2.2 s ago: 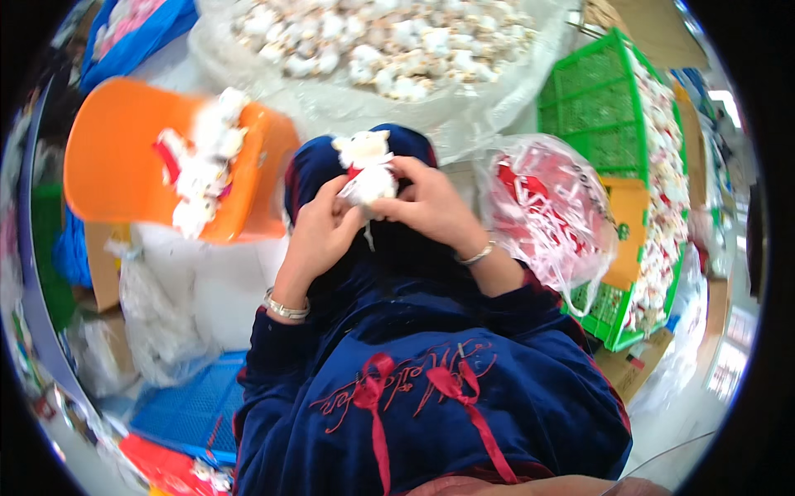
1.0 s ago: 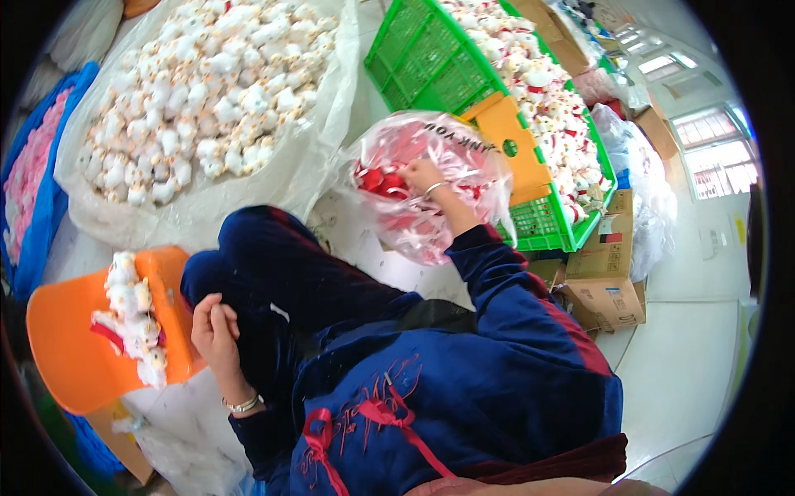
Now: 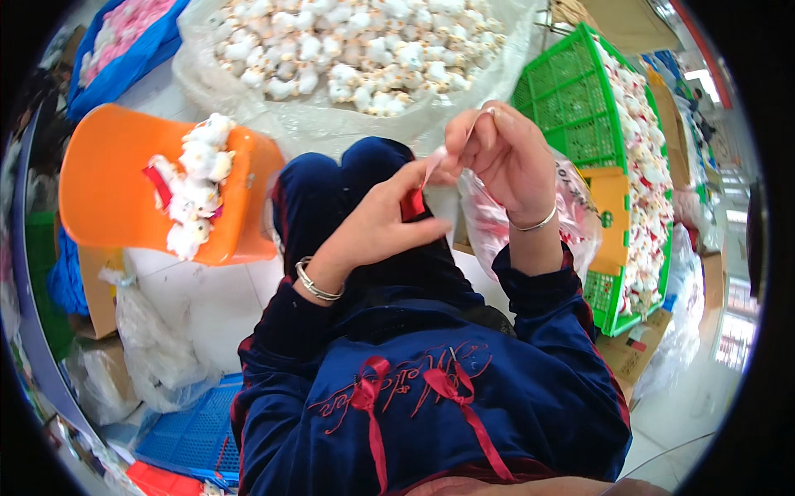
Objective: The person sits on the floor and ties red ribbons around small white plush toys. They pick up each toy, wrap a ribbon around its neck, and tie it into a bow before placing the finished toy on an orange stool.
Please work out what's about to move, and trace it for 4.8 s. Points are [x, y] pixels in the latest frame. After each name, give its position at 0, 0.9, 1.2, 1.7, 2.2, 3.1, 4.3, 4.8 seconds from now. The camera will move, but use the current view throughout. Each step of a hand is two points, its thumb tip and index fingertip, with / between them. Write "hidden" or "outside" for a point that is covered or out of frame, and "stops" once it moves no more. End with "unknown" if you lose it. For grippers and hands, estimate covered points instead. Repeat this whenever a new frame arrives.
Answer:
white plush lamb: [206, 161] [206, 161] [206, 167] [215, 152] [190, 156] [315, 188] [381, 258] [369, 217]
red cape with pale ribbon ties: [415, 201] [366, 166] [390, 154] [395, 155] [402, 156] [372, 196] [350, 239] [339, 225]
left hand: [445, 222]/[442, 163] [281, 177]/[282, 164] [216, 177]/[203, 154] [222, 165]/[215, 141] [201, 171]/[188, 147] [321, 201]/[299, 176] [355, 244]/[366, 226] [369, 238]/[354, 197]
right hand: [505, 111]/[493, 148] [373, 157]/[368, 160] [399, 138]/[389, 146] [404, 144]/[394, 147] [417, 155]/[406, 155] [370, 207]/[403, 214] [391, 273]/[365, 246] [377, 241]/[377, 206]

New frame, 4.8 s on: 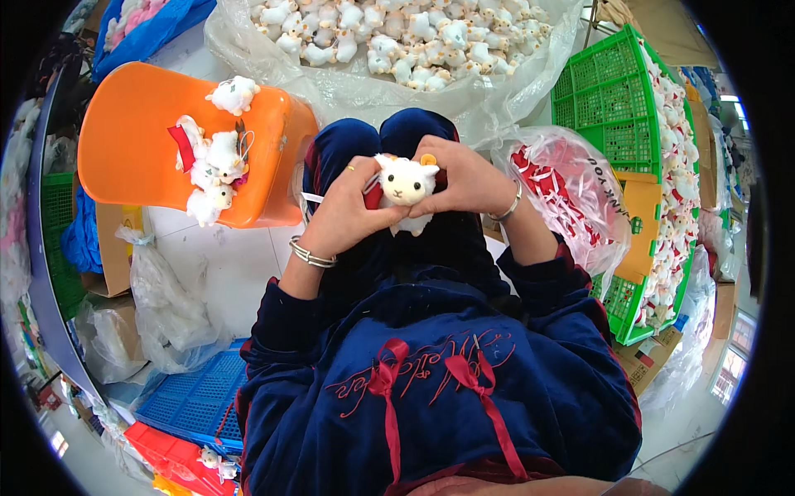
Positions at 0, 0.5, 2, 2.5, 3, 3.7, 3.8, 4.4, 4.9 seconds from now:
white plush lamb: [406, 190] [399, 183] [390, 184] [384, 170] [389, 174] stops
red cape with pale ribbon ties: [375, 195] [428, 175] [413, 185] [414, 167] [415, 165] [408, 170] [393, 163] stops
left hand: [405, 211]/[393, 167] [400, 198]/[391, 170] [395, 197]/[366, 197] [384, 183]/[383, 179] [395, 175]/[393, 168] [397, 168]/[394, 163] [395, 169]/[391, 165] [395, 179]/[396, 168] [391, 175]/[393, 163]
right hand: [413, 216]/[416, 179] [405, 204]/[412, 178] [423, 192]/[426, 186] [405, 164]/[410, 160] [402, 170]/[402, 165] [416, 155]/[398, 140] [407, 164]/[391, 150] [416, 134]/[410, 147] [424, 157]/[410, 166]

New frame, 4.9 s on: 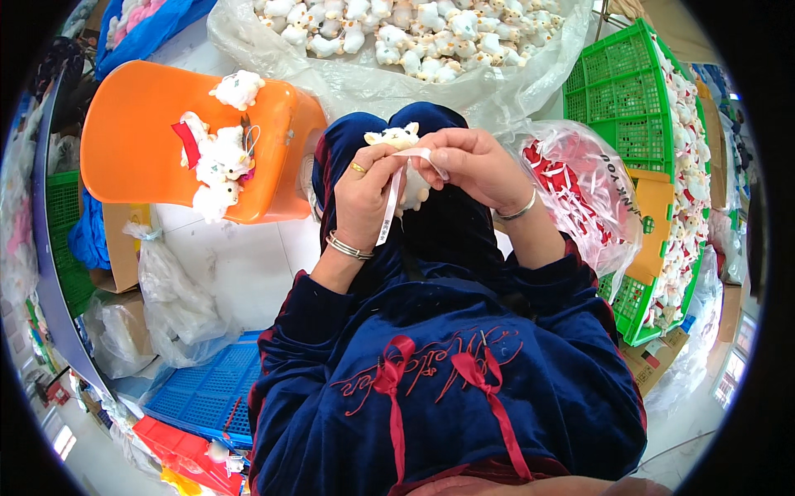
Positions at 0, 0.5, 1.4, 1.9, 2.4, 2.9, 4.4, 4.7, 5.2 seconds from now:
red cape with pale ribbon ties: [406, 159] [400, 162] [414, 162] [387, 173] [391, 173] [404, 166] [421, 159] stops
left hand: [400, 171]/[402, 159] [399, 167]/[395, 159] [396, 181]/[394, 175] [371, 176]/[371, 170] [355, 167]/[391, 183] [400, 166]/[395, 170] [409, 165]/[410, 161] stops
right hand: [434, 153]/[420, 162] [395, 157]/[401, 150] [435, 121]/[424, 134] [395, 176]/[406, 161] [401, 169]/[400, 159] [409, 169]/[412, 165] [433, 137]/[438, 134] [427, 158]/[431, 151] [417, 169]/[422, 167]

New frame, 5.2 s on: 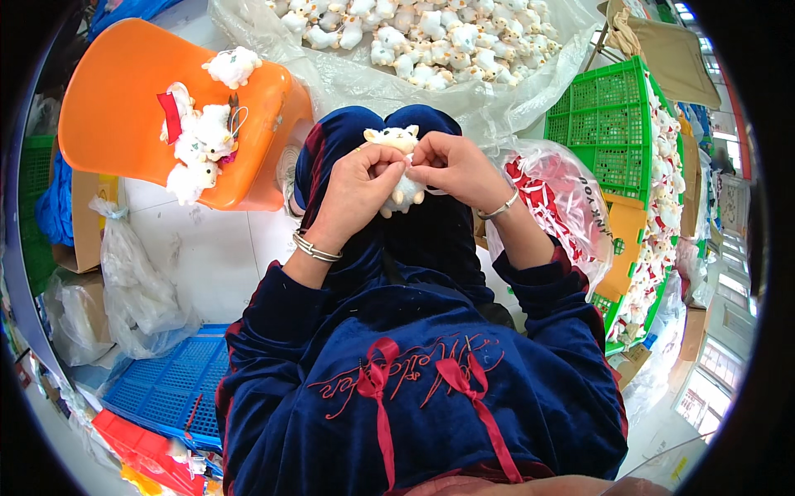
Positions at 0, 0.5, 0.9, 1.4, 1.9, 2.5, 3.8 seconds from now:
right hand: [410, 171]/[413, 169] [414, 165]/[415, 162] [415, 152]/[417, 151] [409, 166]/[408, 161] [413, 170]/[413, 166] [416, 171]/[415, 155] [407, 168]/[411, 167]

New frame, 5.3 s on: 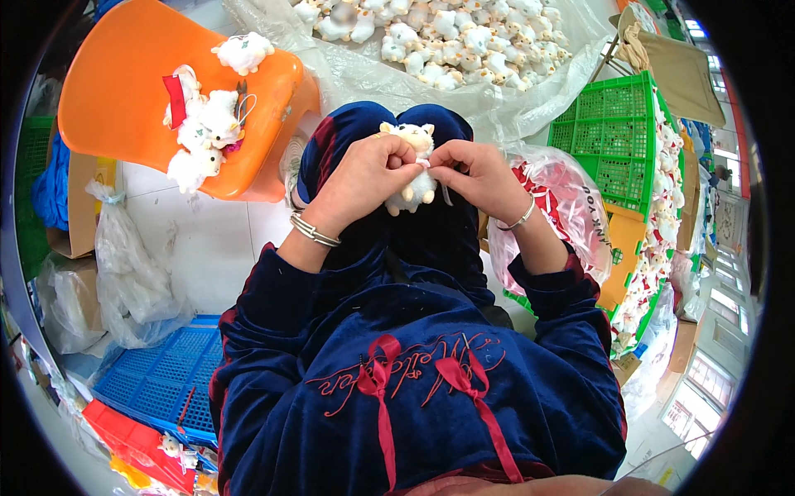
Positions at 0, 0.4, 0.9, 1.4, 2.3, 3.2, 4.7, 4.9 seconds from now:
right hand: [434, 173]/[432, 169] [431, 171]/[429, 163] [427, 169]/[424, 161] [426, 166]/[425, 156] [444, 144]/[443, 145] [450, 157]/[442, 143] [430, 168]/[432, 166] [426, 164]/[431, 160]

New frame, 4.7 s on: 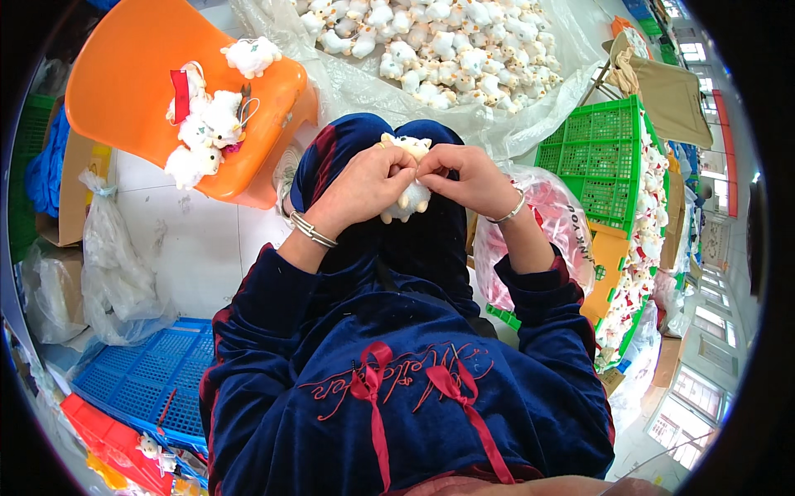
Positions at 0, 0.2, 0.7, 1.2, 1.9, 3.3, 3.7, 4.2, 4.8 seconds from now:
left hand: [411, 174]/[410, 175] [413, 173]/[411, 174] [413, 171]/[408, 172] [408, 173]/[408, 172] [407, 176]/[407, 172] [404, 178]/[404, 170] [404, 178]/[401, 172] [402, 178]/[404, 170] [396, 177]/[390, 173]

